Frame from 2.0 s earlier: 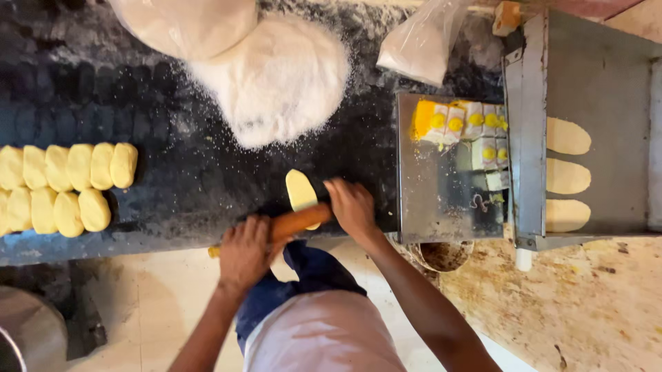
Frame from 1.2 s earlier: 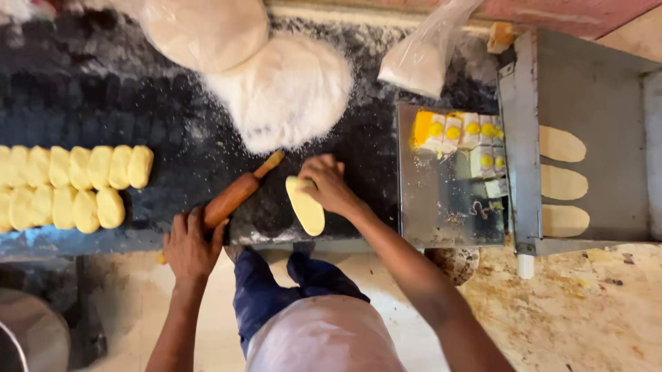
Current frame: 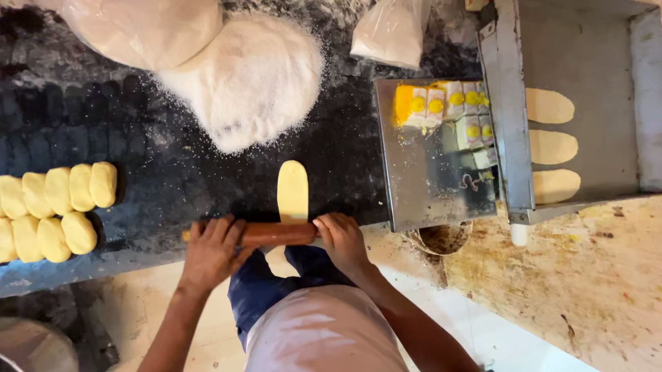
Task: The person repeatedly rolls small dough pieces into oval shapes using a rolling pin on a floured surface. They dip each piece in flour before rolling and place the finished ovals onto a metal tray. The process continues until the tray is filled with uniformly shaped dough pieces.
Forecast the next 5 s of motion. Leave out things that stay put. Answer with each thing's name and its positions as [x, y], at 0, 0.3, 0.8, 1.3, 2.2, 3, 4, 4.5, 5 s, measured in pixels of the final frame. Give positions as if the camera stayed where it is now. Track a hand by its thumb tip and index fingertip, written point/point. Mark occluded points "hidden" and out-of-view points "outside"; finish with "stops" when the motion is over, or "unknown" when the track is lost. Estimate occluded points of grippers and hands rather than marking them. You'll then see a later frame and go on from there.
wooden rolling pin: [267, 234] [267, 167] [250, 226] [135, 162] [142, 187] [94, 189] stops
yellow dough piece: [293, 194] [293, 194] [293, 194] [309, 145] [262, 65] [392, 82] [548, 53] stops
left hand: [252, 246]/[241, 219] [253, 157]/[224, 140] [235, 242]/[218, 220] [140, 198]/[108, 187] [124, 173]/[111, 152] [371, 100]/[378, 77] outside [191, 103]/[185, 90] outside
right hand: [318, 221]/[319, 220] [315, 127]/[319, 131] [330, 187]/[326, 177] [312, 109]/[307, 93] [272, 100]/[271, 100] [456, 48]/[443, 45] [613, 78]/[613, 66] [324, 29]/[340, 3] [199, 62]/[214, 31]

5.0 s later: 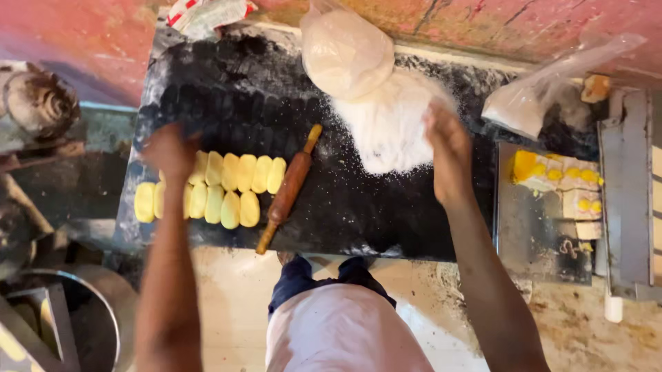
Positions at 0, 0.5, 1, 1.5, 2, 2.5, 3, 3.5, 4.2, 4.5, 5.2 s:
wooden rolling pin: [289, 189] [289, 189] [289, 189] [286, 175] [339, 215] [340, 217] [389, 210] [410, 253] [370, 214] [421, 213] [410, 202]
yellow dough piece: [190, 161] [162, 170] [434, 213] [435, 206] [408, 210] [409, 227] [409, 227] [432, 244] [435, 222] [439, 217] [439, 217]
left hand: [198, 133]/[180, 120] [166, 171]/[156, 159] [406, 212]/[398, 173] [291, 189]/[270, 189] [337, 227]/[319, 208] [338, 231]/[320, 210] [390, 204]/[363, 192] [398, 263]/[389, 240] [362, 230]/[345, 212] [406, 226]/[393, 202] [398, 198]/[376, 186]
right hand: [431, 122]/[434, 102] [395, 197]/[399, 181] [409, 218]/[422, 197] [409, 205]/[426, 200] [392, 202]/[405, 189] [390, 187]/[412, 164] [418, 168]/[419, 173] [449, 239]/[450, 221] [424, 207]/[422, 201] [445, 181]/[445, 178] [439, 174]/[439, 182]

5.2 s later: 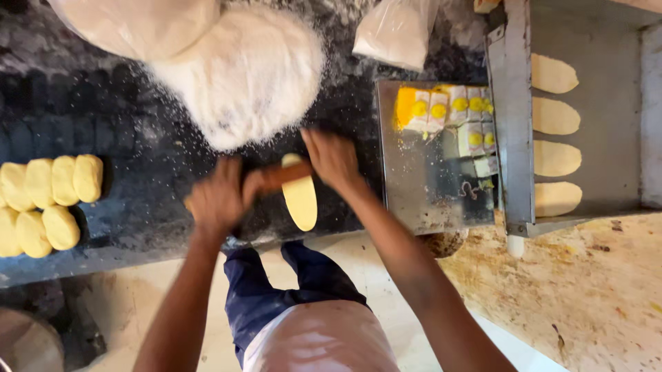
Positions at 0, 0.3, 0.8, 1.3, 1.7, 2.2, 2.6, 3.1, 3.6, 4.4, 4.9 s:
wooden rolling pin: [269, 179] [274, 215] [210, 195] [244, 200] [266, 230] [264, 162] [252, 230] [170, 164] [189, 194] [186, 200] [112, 221]
yellow dough piece: [299, 193] [299, 193] [293, 202] [292, 196] [292, 196] [292, 196] [292, 196] [300, 204] [285, 164] [263, 102] [281, 123]
left hand: [258, 177]/[235, 168] [269, 230]/[252, 197] [208, 215]/[179, 202] [241, 224]/[214, 205] [257, 247]/[240, 217] [245, 140]/[227, 132] [234, 246]/[215, 222] [157, 206]/[120, 196] [159, 234]/[132, 211] [151, 225]/[140, 207] [292, 118]/[294, 90]
right hand: [305, 135]/[311, 143] [321, 190]/[320, 180] [282, 182]/[286, 174] [315, 123]/[317, 122] [318, 211]/[318, 208] [315, 112]/[316, 112] [327, 196]/[328, 185] [328, 145]/[328, 137] unknown

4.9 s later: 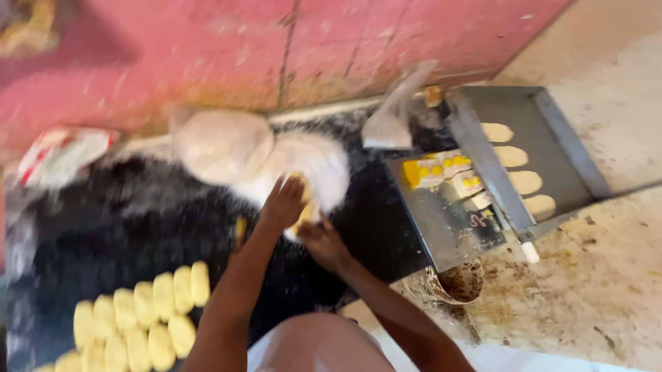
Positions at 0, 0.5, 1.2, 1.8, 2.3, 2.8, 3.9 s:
yellow dough piece: [301, 204] [302, 183] [473, 147] [461, 135] stops
yellow dough piece: [84, 323] [84, 323] [84, 323] [84, 323] [84, 323] [0, 340] [305, 286]
left hand: [304, 201]/[303, 180] [249, 184]/[249, 177] [453, 148]/[454, 132] [440, 105]/[442, 98] [265, 191]/[256, 190] [4, 327]/outside [202, 300]/[179, 286]
right hand: [307, 240]/[299, 234] [302, 168]/[297, 165] [508, 142]/[500, 134] [489, 139]/[487, 135] [353, 149]/[360, 123] [302, 219]/[302, 204] [301, 290]/[308, 263]

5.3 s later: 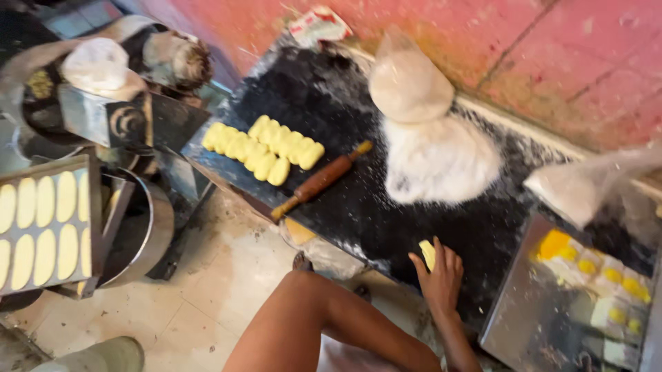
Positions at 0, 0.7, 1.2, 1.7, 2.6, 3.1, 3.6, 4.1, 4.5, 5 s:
wooden rolling pin: [323, 180] [323, 180] [323, 187] [370, 236] [380, 253] [359, 264] [338, 227] [396, 234] [378, 269] [382, 266]
yellow dough piece: [428, 254] [422, 252] [437, 251] [437, 251] [437, 251] [437, 251] [405, 259] stops
left hand: outside [420, 336]/[440, 341] [329, 199]/[319, 176] [355, 248]/[347, 226] [371, 258]/[362, 233] [343, 268]/[341, 243] [333, 241]/[314, 225] [376, 244]/[373, 215] [356, 267]/[362, 240] [352, 261]/[368, 235]
right hand: [415, 256]/[436, 241] [412, 255]/[435, 243] [430, 234]/[480, 229] [461, 239]/[474, 227] [432, 241]/[431, 249] [425, 266]/[431, 256] [407, 247]/[411, 245] [435, 236]/[436, 240] [417, 286]/[414, 293] [423, 281]/[424, 279]

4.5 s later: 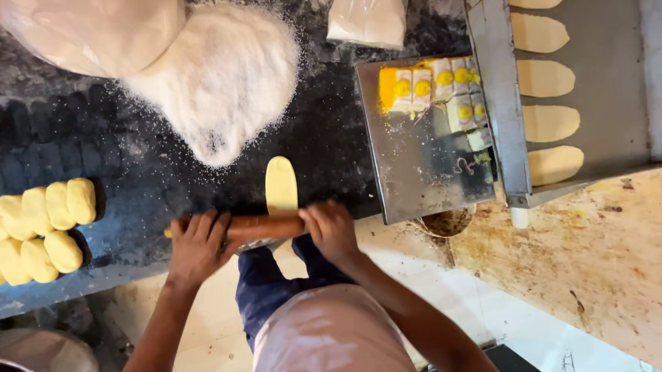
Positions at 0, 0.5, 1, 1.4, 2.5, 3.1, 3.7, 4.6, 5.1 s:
wooden rolling pin: [255, 227] [258, 220] [139, 197] [98, 180] [83, 243] [83, 243] [83, 243] hidden hidden
yellow dough piece: [281, 192] [281, 192] [291, 176] [268, 24] [239, 93] [250, 77] [209, 54] [644, 186] outside
left hand: [241, 236]/[226, 208] [238, 230]/[229, 195] [157, 209]/[126, 217] [128, 194]/[91, 185] [266, 103]/[233, 69] [169, 114]/[163, 90] [195, 90]/[190, 66] [611, 173]/[607, 158] [412, 13]/[405, 20]
right hand: [304, 208]/[309, 213] [308, 195]/[309, 191] [282, 138]/[287, 131] [260, 12]/[261, 3] [350, 263]/[351, 255] [263, 124]/[253, 116] [240, 2]/[238, 2] [658, 178]/[658, 175] [599, 50]/[593, 44]

